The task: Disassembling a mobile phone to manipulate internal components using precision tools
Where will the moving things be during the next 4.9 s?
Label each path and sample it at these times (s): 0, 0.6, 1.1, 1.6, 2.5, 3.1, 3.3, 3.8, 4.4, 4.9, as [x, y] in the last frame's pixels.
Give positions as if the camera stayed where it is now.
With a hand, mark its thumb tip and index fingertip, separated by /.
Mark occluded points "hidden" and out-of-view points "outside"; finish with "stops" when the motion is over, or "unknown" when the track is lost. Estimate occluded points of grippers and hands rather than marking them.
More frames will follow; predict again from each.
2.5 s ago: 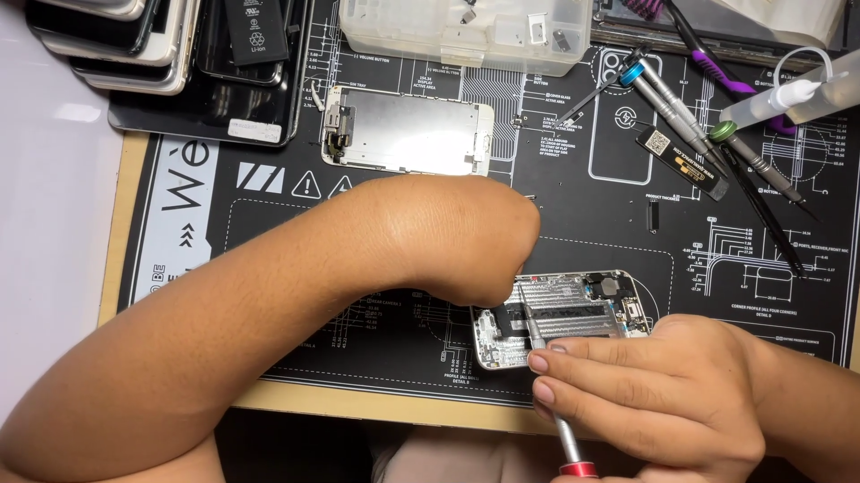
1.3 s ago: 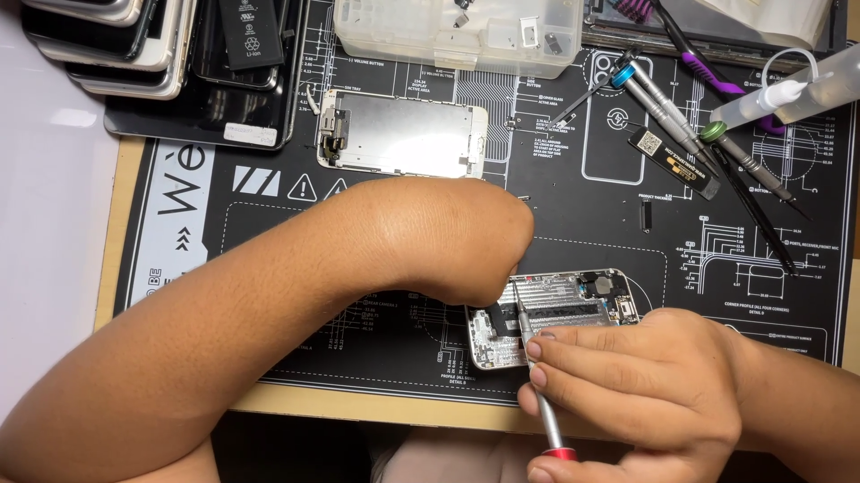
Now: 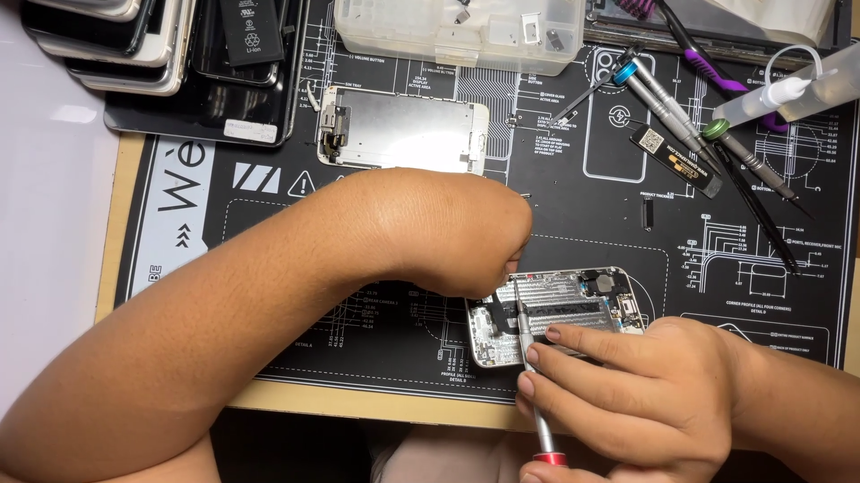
silver screwdriver with red cap: [533, 376] [534, 374] [534, 374] [533, 373] [533, 374] [533, 374] [560, 392] [716, 136] [656, 138] [673, 129]
left hand: [496, 265]/[459, 282] [503, 269]/[458, 280] [501, 266]/[459, 280] [500, 266]/[461, 280] [490, 262]/[461, 282] [501, 267]/[459, 279] [506, 270]/[467, 283] [503, 272]/[460, 279] [518, 290]/[488, 288] [528, 297]/[493, 290]
right hand: [540, 426]/[518, 455] [540, 477]/[521, 453] [555, 467]/[524, 460] [534, 420]/[521, 462] [583, 481]/[519, 458] [605, 480]/[517, 462] [582, 437]/[572, 424] [737, 126]/[838, 69] [672, 125]/[735, 68] [700, 114]/[768, 54]

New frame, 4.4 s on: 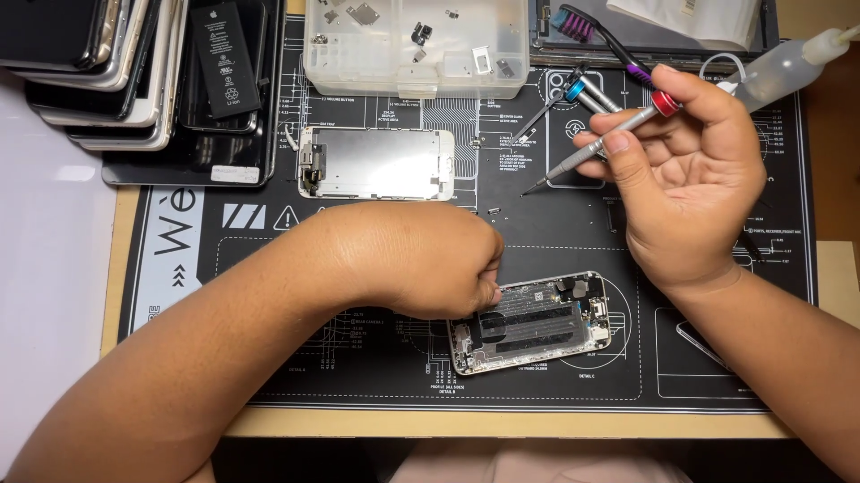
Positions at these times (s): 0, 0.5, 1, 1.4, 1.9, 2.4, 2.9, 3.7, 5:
opened phone chassis: [529, 323] [530, 323] [527, 323] [529, 324] [536, 317] [579, 299] [508, 295] [513, 275] [522, 272]
silver screwdriver with red cap: [601, 145] [615, 136] [622, 130] [626, 128] [627, 128] [676, 124] [694, 130] [602, 270] [557, 270]
left hand: [492, 296]/[465, 297] [501, 302]/[470, 298] [502, 302]/[471, 295] [505, 304]/[471, 295] [498, 317]/[489, 279] [545, 281]/[545, 280] [548, 278]/[538, 276] [467, 284]/[476, 290] [473, 286]/[479, 294]
right hand: [614, 132]/[659, 79] [636, 120]/[685, 64] [647, 115]/[694, 59] [651, 111]/[698, 57] [652, 111]/[700, 57] [711, 115]/[794, 59] [730, 123]/[833, 67] [617, 283]/[609, 255] [561, 277]/[594, 232]

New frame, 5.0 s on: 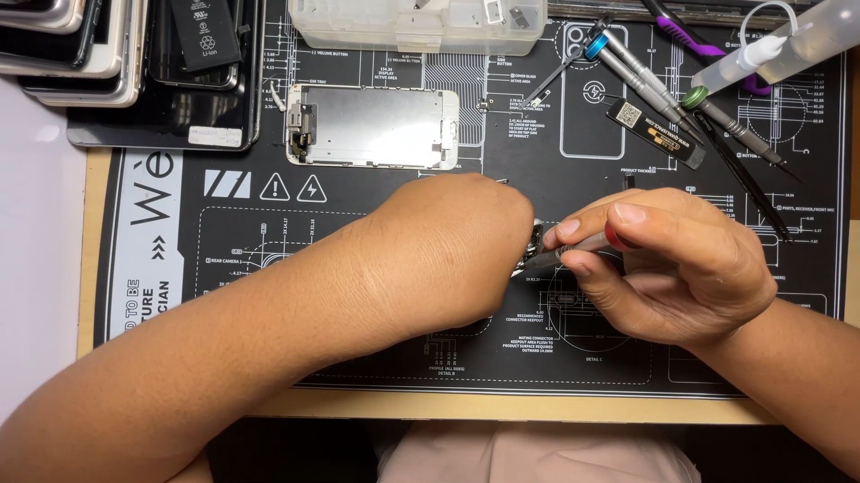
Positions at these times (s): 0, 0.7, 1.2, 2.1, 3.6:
silver screwdriver with red cap: [571, 250] [570, 235] [565, 233] [551, 254] hidden
left hand: [476, 265]/[482, 273] [481, 268]/[487, 275] [481, 267]/[486, 276] [476, 276]/[487, 285] [470, 296]/[487, 301]
right hand: [573, 257]/[617, 207] [550, 249]/[610, 185] [544, 248]/[600, 170] [533, 259]/[573, 231] [568, 279]/[582, 274]

